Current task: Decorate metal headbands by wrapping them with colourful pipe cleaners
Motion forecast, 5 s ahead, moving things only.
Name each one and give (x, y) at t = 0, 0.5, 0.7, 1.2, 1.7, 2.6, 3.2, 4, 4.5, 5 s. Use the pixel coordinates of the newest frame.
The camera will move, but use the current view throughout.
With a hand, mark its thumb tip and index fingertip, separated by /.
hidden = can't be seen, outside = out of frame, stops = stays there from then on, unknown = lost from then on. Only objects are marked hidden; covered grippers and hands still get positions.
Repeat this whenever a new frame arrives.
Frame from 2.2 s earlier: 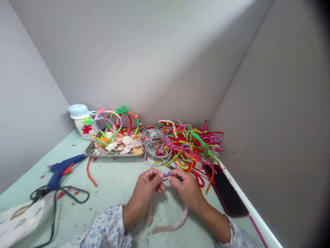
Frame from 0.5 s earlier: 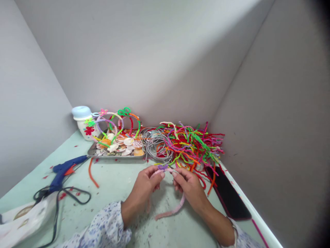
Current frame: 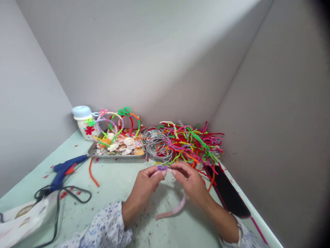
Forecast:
right hand: (174, 171)/(170, 167) (172, 172)/(169, 173) (172, 174)/(169, 174) (172, 175)/(169, 175) (171, 174)/(167, 173) (171, 176)/(169, 176) (170, 175)/(168, 175) (171, 175)/(168, 173) (171, 175)/(166, 173) (171, 172)/(168, 169)

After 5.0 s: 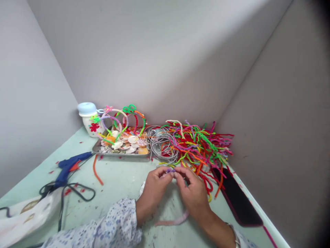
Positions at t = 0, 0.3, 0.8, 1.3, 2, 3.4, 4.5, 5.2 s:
pastel wrapped headband with purple flower: (172, 172) (169, 171) (170, 172) (170, 173) (176, 179) stops
left hand: (173, 174)/(177, 173) (170, 172)/(173, 170) (171, 173)/(175, 169) (171, 173)/(173, 172) (171, 178)/(172, 179) stops
right hand: (179, 174)/(175, 170) (176, 173)/(171, 169) (177, 173)/(172, 170) (177, 173)/(172, 171) (181, 167)/(176, 168) (178, 158)/(177, 157) (178, 151)/(175, 149) (179, 157)/(175, 157)

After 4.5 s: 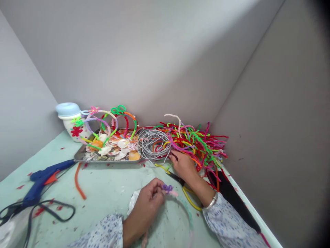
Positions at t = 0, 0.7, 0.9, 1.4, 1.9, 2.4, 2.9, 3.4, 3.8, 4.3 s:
pastel wrapped headband with purple flower: (169, 191) (168, 191) (169, 190) (168, 190) (168, 189) (167, 187) (165, 186) (163, 185) stops
left hand: (165, 190)/(166, 192) (164, 190)/(165, 192) (165, 190)/(165, 193) (163, 190)/(165, 192) (163, 188)/(164, 189) (162, 184)/(163, 189) (162, 182)/(163, 189) (161, 180)/(162, 186) stops
right hand: (172, 156)/(169, 154) (172, 163)/(169, 163) (174, 159)/(169, 156) (174, 159)/(172, 151) (172, 161)/(169, 160) (172, 172)/(169, 175) (169, 184)/(170, 188) (165, 184)/(166, 188) (164, 182)/(163, 185) (163, 183)/(162, 186)

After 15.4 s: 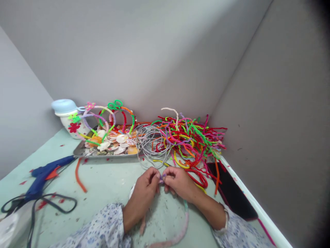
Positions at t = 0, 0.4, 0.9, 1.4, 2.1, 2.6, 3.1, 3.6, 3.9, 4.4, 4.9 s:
left hand: (160, 174)/(161, 181) (160, 176)/(162, 183) (160, 177)/(162, 180) (160, 177)/(162, 181) (159, 179)/(161, 182) (160, 177)/(163, 179) (160, 179)/(161, 182) (160, 176)/(161, 180) (159, 173)/(160, 174) (159, 172)/(160, 178) (159, 172)/(160, 179)
right hand: (165, 179)/(163, 180) (163, 181)/(163, 182) (165, 177)/(165, 177) (164, 177)/(162, 179) (165, 179)/(162, 179) (165, 176)/(161, 176) (166, 178)/(163, 178) (165, 175)/(162, 172) (166, 171)/(164, 170) (164, 172)/(162, 174) (163, 172)/(162, 176)

